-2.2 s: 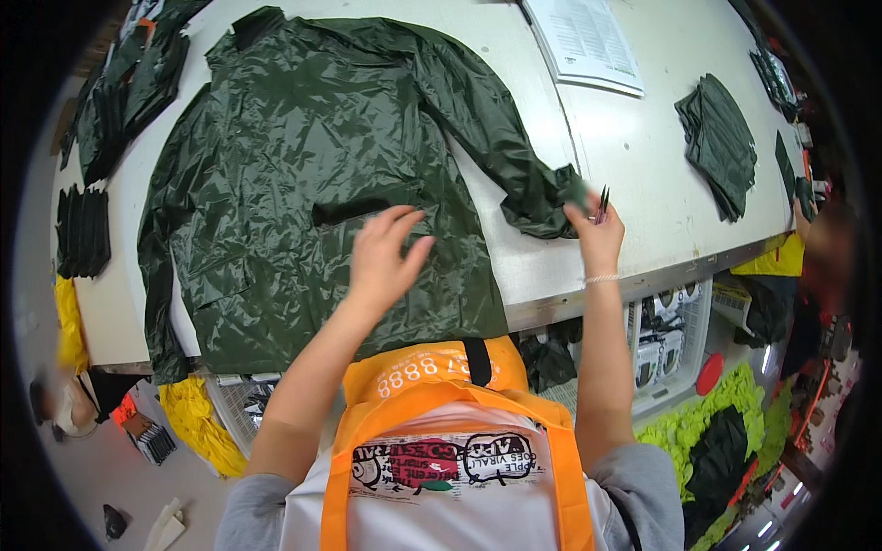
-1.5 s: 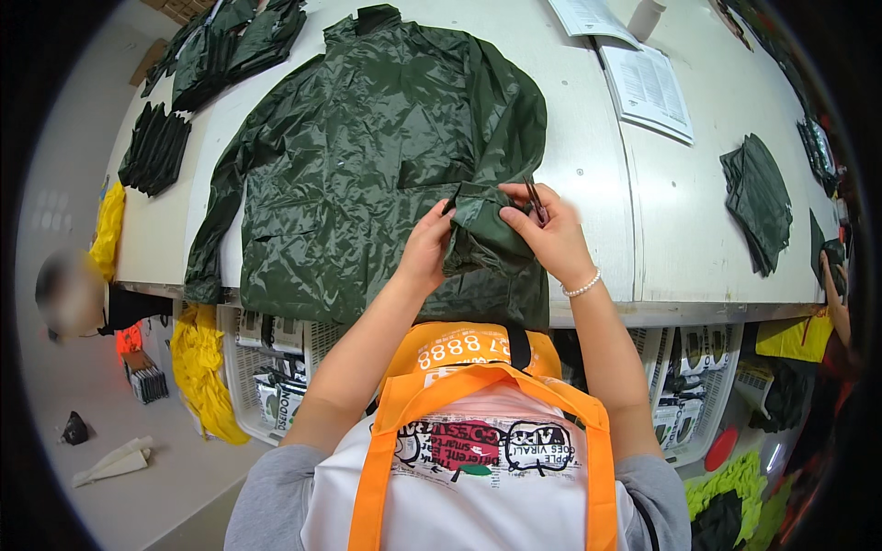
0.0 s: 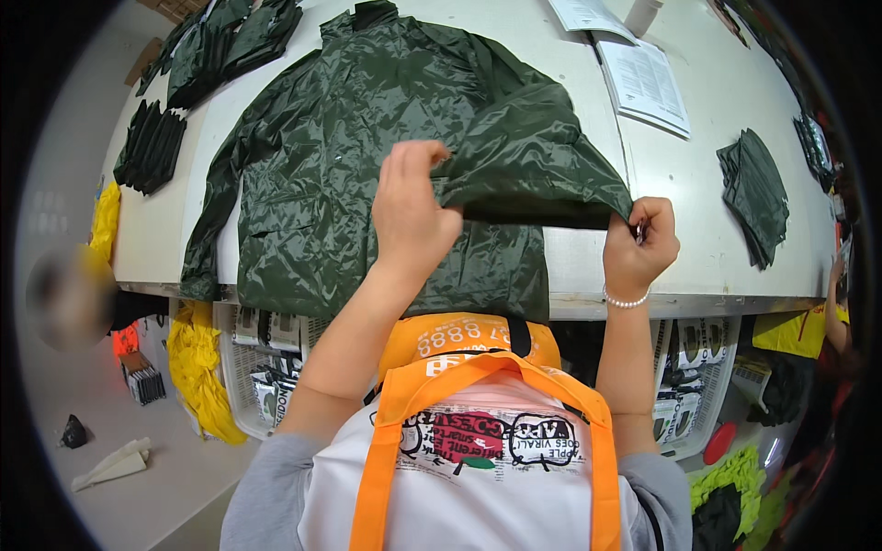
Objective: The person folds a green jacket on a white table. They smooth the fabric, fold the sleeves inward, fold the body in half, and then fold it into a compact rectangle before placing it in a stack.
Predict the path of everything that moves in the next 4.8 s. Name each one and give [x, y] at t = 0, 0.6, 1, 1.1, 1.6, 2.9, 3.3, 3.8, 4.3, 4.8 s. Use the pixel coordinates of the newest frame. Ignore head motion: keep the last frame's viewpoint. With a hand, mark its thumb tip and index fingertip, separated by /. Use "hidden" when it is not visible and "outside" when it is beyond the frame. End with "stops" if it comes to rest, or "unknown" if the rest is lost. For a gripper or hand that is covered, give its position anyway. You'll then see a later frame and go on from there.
green jacket: [379, 165] [391, 164] [386, 166] [386, 165] [367, 186] [367, 175] [356, 176] [348, 168] [332, 171] [342, 168]
red thread snips: [639, 231] [568, 240] [556, 249] [568, 239] hidden [434, 172] [382, 276] [372, 279] [370, 270] [381, 259]
left hand: [453, 199]/[452, 171] [513, 236]/[518, 232] [514, 247]/[516, 244] [515, 249]/[515, 245] [360, 282]/[337, 244] [363, 186]/[351, 152] [360, 287]/[354, 268] [359, 288]/[353, 285] [351, 286]/[345, 285] [331, 261]/[329, 262]
right hand: [613, 204]/[627, 217] [568, 244]/[574, 242] [555, 251]/[566, 244] [561, 248]/[570, 236] [634, 297]/[639, 251] [460, 181]/[450, 152] [391, 285]/[401, 267] [380, 285]/[388, 278] [375, 277]/[383, 272] [380, 264]/[391, 255]

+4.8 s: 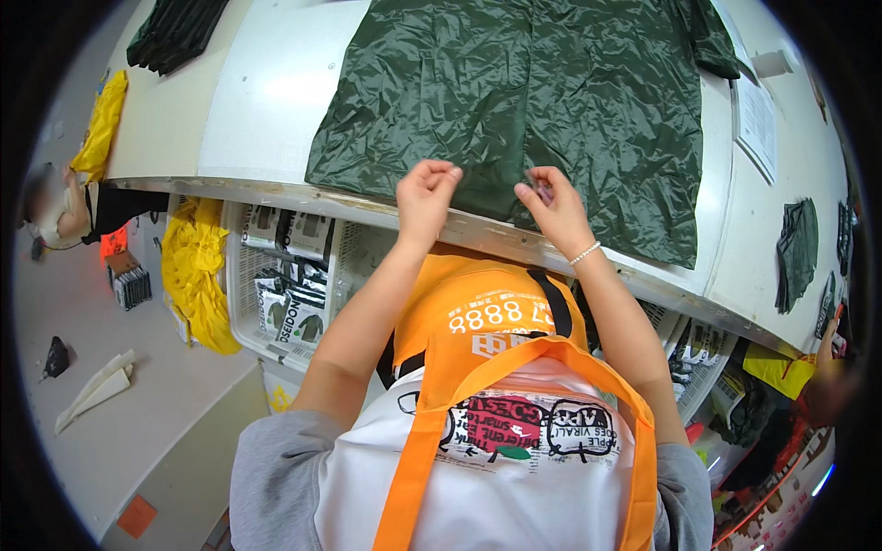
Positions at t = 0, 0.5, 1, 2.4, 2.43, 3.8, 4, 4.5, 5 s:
green jacket: [524, 72] [528, 65] [540, 65] [550, 94] [550, 94] outside [115, 214] [361, 93] [376, 93]
red thread snips: [540, 190] [552, 218] [606, 186] [756, 206] stops
left hand: [456, 171]/[452, 170] [435, 155]/[434, 155] [443, 178]/[441, 173] [530, 132]/[520, 121] [546, 113]/[534, 103] [227, 483]/[206, 424] [155, 335]/[165, 306] [278, 162]/[239, 144] [204, 90]/[184, 94]
right hand: [518, 191]/[528, 183] [554, 217]/[557, 207] [599, 178]/[588, 188] [706, 162]/[705, 157] [688, 154]/[684, 148] unknown

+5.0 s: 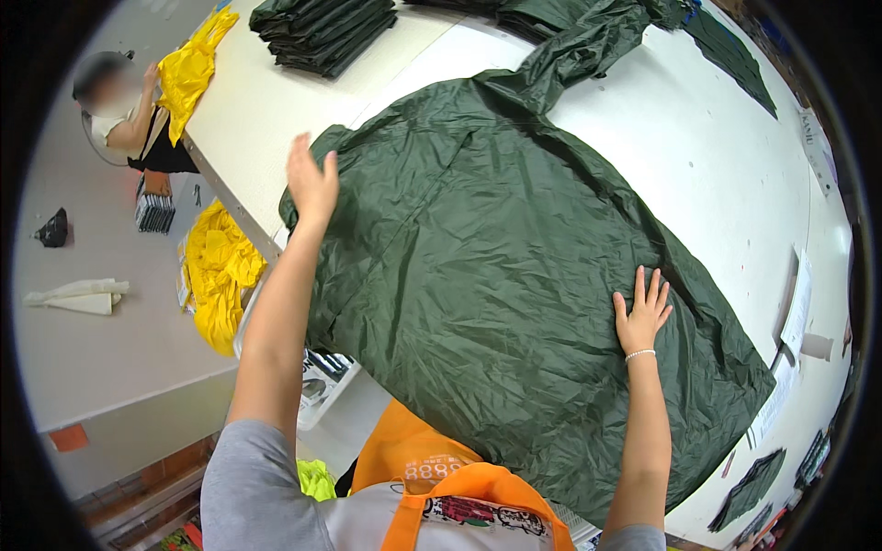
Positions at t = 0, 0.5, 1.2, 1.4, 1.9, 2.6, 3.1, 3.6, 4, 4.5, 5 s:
green jacket: [503, 282] [526, 265] [519, 237] [478, 230] [481, 267] [497, 286] [566, 294] [568, 346] [516, 335] [521, 327] [547, 268]
left hand: [325, 154]/[300, 139] [489, 103]/[470, 91] [446, 80]/[431, 51] [358, 218]/[344, 181] [350, 195]/[332, 167] [291, 305]/[300, 301] [270, 290]/[274, 294] [242, 270]/[237, 283] [253, 315]/[260, 318] [238, 315]/[250, 320] [255, 106]/[294, 107]
right hand: [625, 293]/[646, 271] [667, 255]/[676, 241] [694, 224]/[701, 217] [626, 352]/[650, 330] [643, 311]/[668, 292] [558, 338]/[585, 315] [638, 458]/[661, 457] [656, 520]/[657, 525] [588, 521]/[596, 509] [577, 521]/[593, 496] [734, 422]/[739, 410]

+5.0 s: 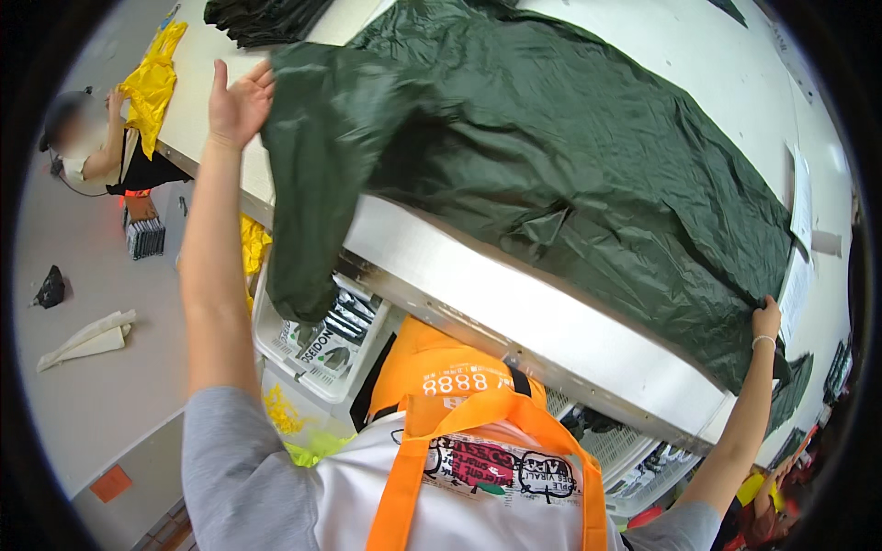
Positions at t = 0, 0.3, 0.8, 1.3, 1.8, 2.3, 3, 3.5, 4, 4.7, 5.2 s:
green jacket: [551, 158] [537, 155] [548, 173] [553, 156] [557, 166] [552, 166] [526, 171] [522, 170] [585, 187] [565, 159] [562, 158]
left hand: [236, 64]/[274, 59] [308, 147]/[299, 133] [319, 150]/[305, 146] [321, 143]/[309, 138] [319, 142]/[304, 139] [330, 153]/[309, 141] [334, 163]/[313, 149] [325, 165]/[313, 149] [431, 172]/[445, 135] [437, 163]/[443, 114] [458, 10]/outside
right hand: [762, 317]/[765, 305] [675, 266]/[688, 237] [491, 251]/[509, 271] [525, 233]/[522, 244] [581, 267]/[572, 271] [582, 270]/[581, 286] [434, 280]/[458, 257] [608, 269]/[620, 272] [691, 304]/[689, 314] [654, 247]/[666, 219] [727, 166]/[723, 139]

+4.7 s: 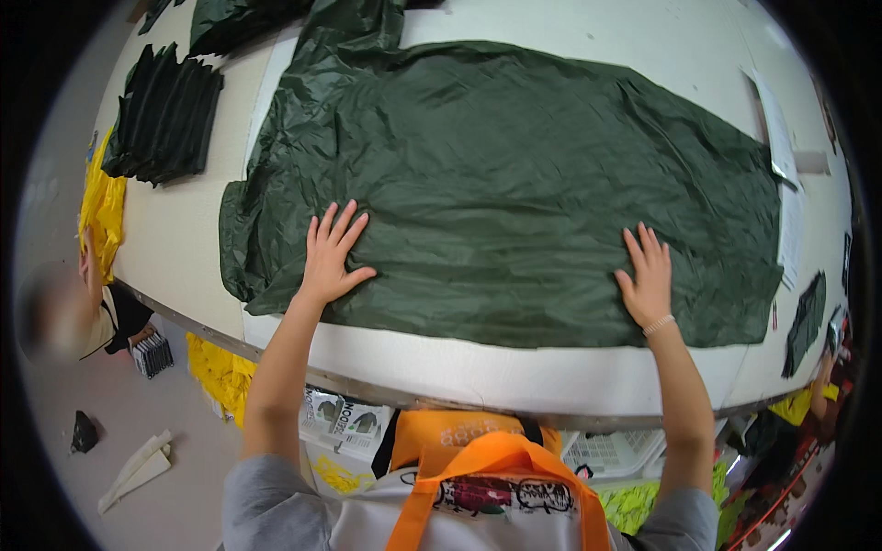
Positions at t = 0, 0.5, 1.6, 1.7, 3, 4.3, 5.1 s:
green jacket: [503, 207] [503, 202] [598, 273] [560, 261] [438, 271] [430, 273] [426, 279]
red thread snips: [774, 315] [774, 315] [774, 315] [774, 315] [354, 332] [358, 343] [596, 182]
left hand: [373, 263]/[358, 209] [336, 67]/[301, 65] [252, 321]/[227, 293] [255, 323]/[232, 294] [323, 314]/[333, 319] [345, 319]/[344, 314] [307, 407]/[295, 413]
right hand: [628, 264]/[634, 230] [689, 126]/[676, 96] [751, 321]/[764, 303] [756, 315]/[768, 299] [350, 331]/[359, 321] [367, 334]/[381, 328] [591, 180]/[607, 173]

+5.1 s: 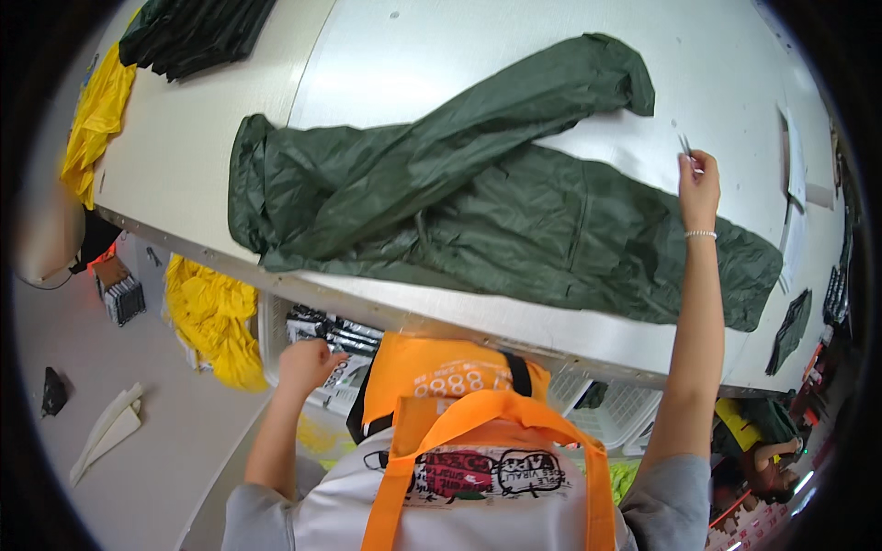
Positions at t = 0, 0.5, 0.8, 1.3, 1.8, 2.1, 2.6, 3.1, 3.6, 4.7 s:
green jacket: [496, 214] [488, 220] [503, 210] [533, 221] [544, 215] [521, 219] [512, 220] [509, 218] [497, 215] [555, 204]
red thread snips: [690, 157] [699, 156] [703, 156] stops
left hand: [336, 350]/[319, 358] [260, 237]/[264, 205] [258, 203]/[277, 157] [272, 141]/[271, 128] [259, 147]/[255, 143] [416, 180]/[361, 131] [358, 176]/[324, 147] [301, 169]/[276, 136] [293, 211]/[262, 219] [578, 241]/[587, 189]
right hand: [676, 155]/[686, 153] [697, 108]/[692, 106] [719, 116]/[717, 106] [765, 453]/[774, 439] [781, 363]/[784, 347] [732, 273]/[727, 266] [735, 265]/[749, 251] [672, 240]/[678, 213] [672, 242]/[676, 216] [723, 296]/[715, 284]

